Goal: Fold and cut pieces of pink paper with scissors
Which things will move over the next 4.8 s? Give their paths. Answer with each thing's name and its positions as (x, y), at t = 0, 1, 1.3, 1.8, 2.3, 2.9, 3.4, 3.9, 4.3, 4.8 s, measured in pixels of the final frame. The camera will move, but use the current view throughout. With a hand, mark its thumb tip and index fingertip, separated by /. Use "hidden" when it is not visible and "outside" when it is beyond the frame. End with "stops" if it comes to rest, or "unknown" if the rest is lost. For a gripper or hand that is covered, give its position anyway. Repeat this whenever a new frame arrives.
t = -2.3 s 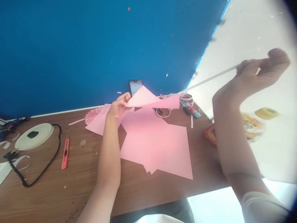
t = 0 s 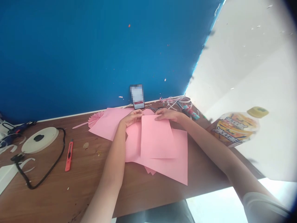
pink paper sheet with folded edge: (158, 137) (158, 132) (158, 131) (157, 126) (155, 117) (153, 114) (152, 113) (152, 114) (153, 113) (155, 112)
left hand: (143, 115)/(143, 114) (143, 116)/(143, 113) (143, 116)/(143, 114) (142, 112)/(146, 111) (143, 115)/(143, 112) (141, 110)/(140, 109) (134, 101)/(143, 102) (138, 102)/(149, 105) (139, 102)/(150, 106) (141, 102)/(150, 105)
right hand: (157, 120)/(155, 119) (158, 118)/(156, 117) (158, 118)/(156, 116) (159, 112)/(160, 111) (164, 102)/(166, 101) (159, 105)/(160, 104) (157, 106)/(157, 105) (156, 108)/(156, 106) (158, 107)/(157, 106) (160, 105)/(161, 103)

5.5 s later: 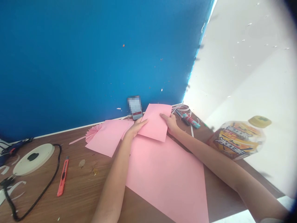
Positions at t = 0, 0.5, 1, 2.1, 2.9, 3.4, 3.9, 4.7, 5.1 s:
pink paper sheet with folded edge: (155, 122) (155, 121) (156, 120) (156, 120) (156, 121) (156, 120) (158, 118) (158, 132) (159, 133)
left hand: (148, 120)/(149, 116) (147, 121)/(147, 119) (144, 120)/(146, 117) (140, 119)/(142, 117) (140, 119)/(143, 116) (139, 118)/(143, 117) (144, 121)/(143, 116) (146, 125)/(149, 120) (147, 125)/(150, 121)
right hand: (161, 114)/(161, 113) (162, 115)/(162, 114) (162, 116)/(162, 115) (163, 116)/(163, 114) (164, 116)/(163, 115) (164, 116)/(163, 115) (168, 114)/(168, 111) (157, 122)/(154, 117) (155, 123)/(153, 123)

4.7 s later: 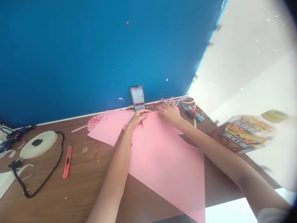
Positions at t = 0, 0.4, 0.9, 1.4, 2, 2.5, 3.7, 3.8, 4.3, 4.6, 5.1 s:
pink paper sheet with folded edge: (160, 123) (161, 125) (161, 125) (161, 125) (161, 123) (161, 123) (161, 125) (161, 124) (160, 124) (160, 124) (156, 113)
left hand: (148, 116)/(151, 112) (149, 117)/(152, 112) (149, 114)/(149, 112) (148, 114)/(148, 112) (146, 112)/(146, 109) (145, 110)/(145, 109) (150, 109)/(154, 112) (150, 109)/(153, 112) (152, 112)/(155, 113) (154, 114)/(154, 115) (133, 102)/(143, 103)
right hand: (160, 113)/(156, 109) (158, 115)/(156, 114) (161, 115)/(155, 112) (163, 116)/(155, 113) (163, 114)/(156, 112) (164, 114)/(156, 108) (160, 115)/(157, 113) (161, 115)/(157, 113) (160, 115)/(156, 112) (159, 116)/(155, 115) (167, 105)/(163, 103)

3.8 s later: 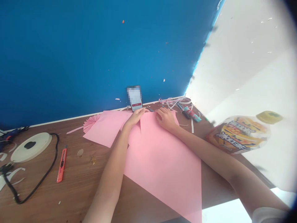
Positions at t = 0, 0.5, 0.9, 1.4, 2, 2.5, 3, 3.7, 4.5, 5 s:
pink paper sheet with folded edge: (158, 125) (158, 125) (158, 125) (153, 114) (151, 110) (144, 125) (145, 128) (125, 116) (127, 111) (132, 113)
black-handled scissors: hidden hidden hidden hidden hidden hidden hidden (155, 114) (146, 110) (146, 110)
left hand: (147, 109)/(150, 112) (149, 113)/(153, 113) (151, 114)/(152, 116) (130, 102)/(140, 104) (146, 112)/(146, 108) (138, 124)/(142, 117) (139, 126)/(143, 121) (132, 112)/(133, 112) (132, 108)/(136, 108) (137, 110)/(139, 113)
right hand: (158, 116)/(155, 113) (158, 116)/(153, 113) (157, 117)/(153, 116) (165, 106)/(161, 104) unknown

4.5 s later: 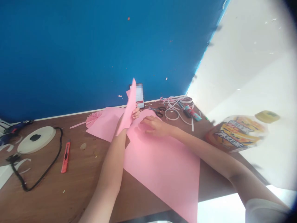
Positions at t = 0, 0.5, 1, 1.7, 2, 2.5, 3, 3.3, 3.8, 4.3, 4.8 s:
pink paper sheet with folded edge: (129, 108) (136, 108) (152, 134) (148, 121) (151, 127) (150, 130) (146, 140) stops
large pink paper sheet: (164, 164) (166, 164) (166, 159) (165, 157) stops
small pink paper piece: (120, 112) (120, 112) (120, 112) (120, 112) (119, 113) (119, 113) (116, 109) (122, 100) (128, 92) (153, 126) (147, 110)
rectangular pink paper sheet: (105, 125) (105, 125) (105, 125) (105, 125) (103, 126) (101, 127) (98, 127) (98, 130) stops
black-handled scissors: (158, 111) (158, 111) (158, 111) (158, 111) (158, 111) (158, 111) (157, 111) (157, 111) (158, 112) (161, 102) (162, 108)
left hand: (134, 105)/(137, 106) (138, 107)/(140, 110) (149, 128)/(154, 125) (138, 111)/(137, 108) (134, 112)/(131, 110) (134, 115)/(130, 110) (123, 113)/(125, 107) (120, 104)/(117, 98) (123, 90)/(118, 87) (154, 120)/(155, 118) (148, 108)/(149, 106)
right hand: (146, 132)/(141, 125) (145, 138)/(141, 128) (155, 118)/(152, 114) (161, 113)/(157, 108) (163, 118)/(160, 111) (164, 121)/(160, 112) (161, 114)/(161, 111) (164, 112)/(161, 109) (160, 114)/(161, 112) (161, 107)/(161, 105) (160, 104)/(161, 109)

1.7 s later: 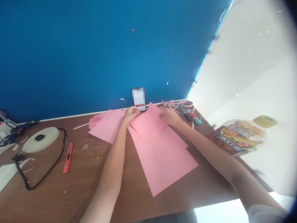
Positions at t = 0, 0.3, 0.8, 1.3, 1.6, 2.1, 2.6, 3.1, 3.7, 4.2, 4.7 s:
pink paper sheet with folded edge: (149, 123) (152, 128) (151, 131) (147, 141) stops
small pink paper piece: (123, 115) (122, 115) (122, 115) (119, 110) (125, 102) (133, 94) (156, 124) (151, 111) (149, 114) (144, 111) (139, 108)
rectangular pink paper sheet: (108, 126) (105, 127) (103, 128) (100, 128) stops
black-handled scissors: (147, 107) (147, 107) (147, 107) (159, 113) (159, 114) (159, 114) (163, 104) (164, 109) (162, 116) (162, 120) (159, 116)
left hand: (139, 113)/(139, 111) (135, 114)/(133, 113) (135, 117)/(132, 112) (125, 115)/(127, 110) (123, 106)/(120, 100) (125, 94)/(121, 90) (155, 123)/(156, 120) (149, 111)/(150, 109) (146, 111)/(150, 111) unknown
right hand: (162, 116)/(158, 111) (164, 121)/(161, 114) (165, 124)/(161, 115) (162, 117)/(161, 114) (165, 115)/(162, 112) (161, 117)/(162, 115) (162, 110)/(162, 108) (161, 107)/(162, 112) (159, 110)/(157, 115) (163, 114)/(155, 118) (164, 112)/(156, 114)

